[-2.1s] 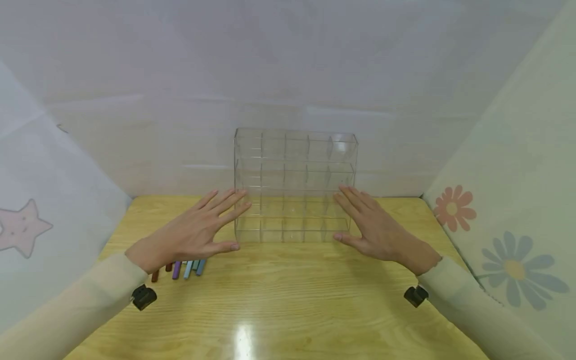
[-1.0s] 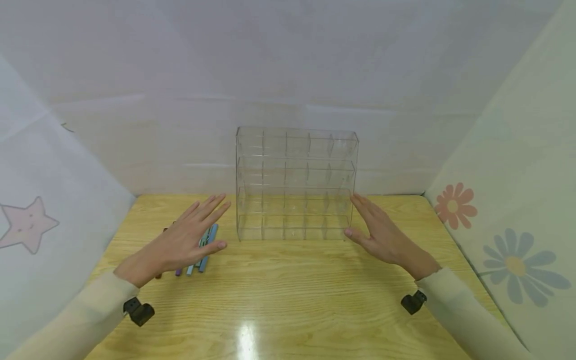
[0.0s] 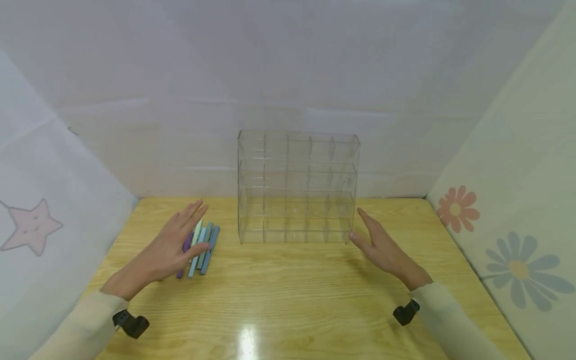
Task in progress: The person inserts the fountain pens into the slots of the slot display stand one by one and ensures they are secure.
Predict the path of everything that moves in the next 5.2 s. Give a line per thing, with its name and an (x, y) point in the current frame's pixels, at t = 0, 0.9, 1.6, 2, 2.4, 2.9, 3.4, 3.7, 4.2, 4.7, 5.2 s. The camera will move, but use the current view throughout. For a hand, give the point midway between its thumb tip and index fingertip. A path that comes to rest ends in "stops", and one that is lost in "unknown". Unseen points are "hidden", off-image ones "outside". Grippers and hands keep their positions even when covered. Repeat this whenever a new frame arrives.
left hand: (199, 225) (172, 224) (161, 227) (155, 230) (155, 234) (155, 239) stops

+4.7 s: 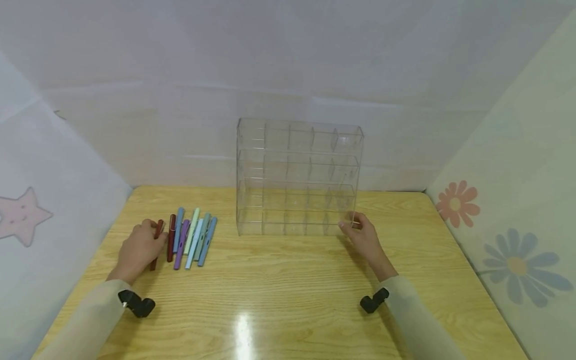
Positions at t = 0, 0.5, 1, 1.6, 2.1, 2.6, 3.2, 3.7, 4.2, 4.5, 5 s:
dark red fountain pen: (157, 245) (154, 246) (148, 246) (150, 236) (165, 229) (175, 228) (202, 223) (228, 220) (248, 216) (264, 219) (284, 215)
left hand: (151, 230) (151, 231) (144, 231) (150, 220) (166, 212) (176, 215) (195, 215) (214, 216) (233, 216) (250, 217) (270, 214)

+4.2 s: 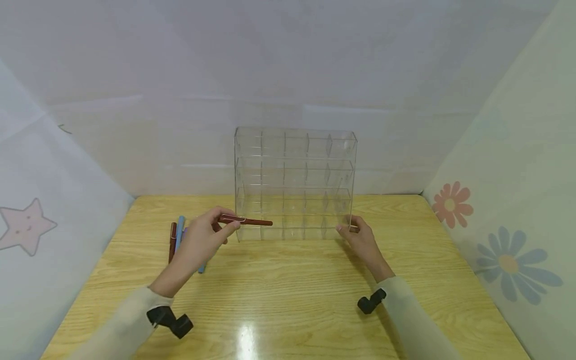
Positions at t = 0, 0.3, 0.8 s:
dark red fountain pen: (246, 220) (261, 223) (280, 218)
left hand: (231, 220) (248, 222) (268, 218)

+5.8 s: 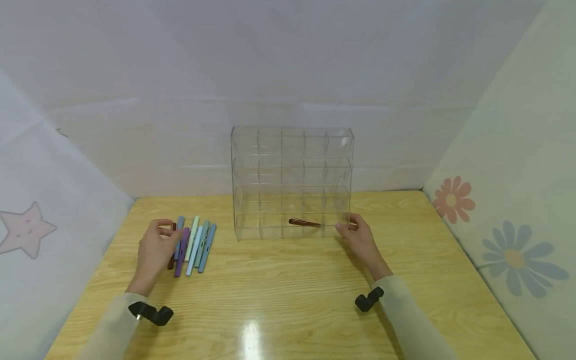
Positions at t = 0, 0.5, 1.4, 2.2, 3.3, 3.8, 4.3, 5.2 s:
dark red fountain pen: (172, 246) (172, 246) (168, 247) (163, 251) (154, 246) (156, 239) (162, 232) (201, 219)
left hand: (170, 225) (164, 228) (162, 231) (159, 235) (152, 224) (153, 222) (157, 214) (190, 209)

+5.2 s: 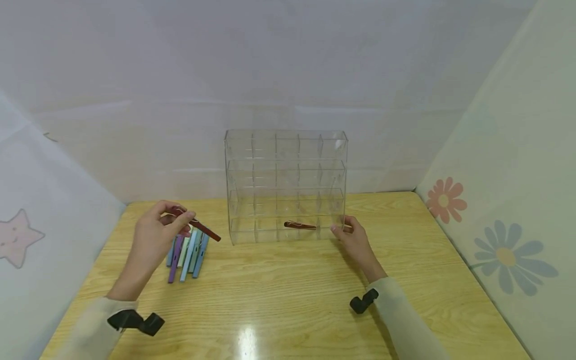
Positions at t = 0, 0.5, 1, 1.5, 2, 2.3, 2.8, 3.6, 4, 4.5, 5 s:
dark red fountain pen: (195, 223) (218, 223) (233, 218) (246, 217) (254, 218) (258, 220) (269, 225) (278, 226) stops
left hand: (184, 213) (206, 215) (221, 212) (233, 211) (242, 213) (246, 214) (259, 222) (265, 226) (261, 226) (259, 225) (243, 225)

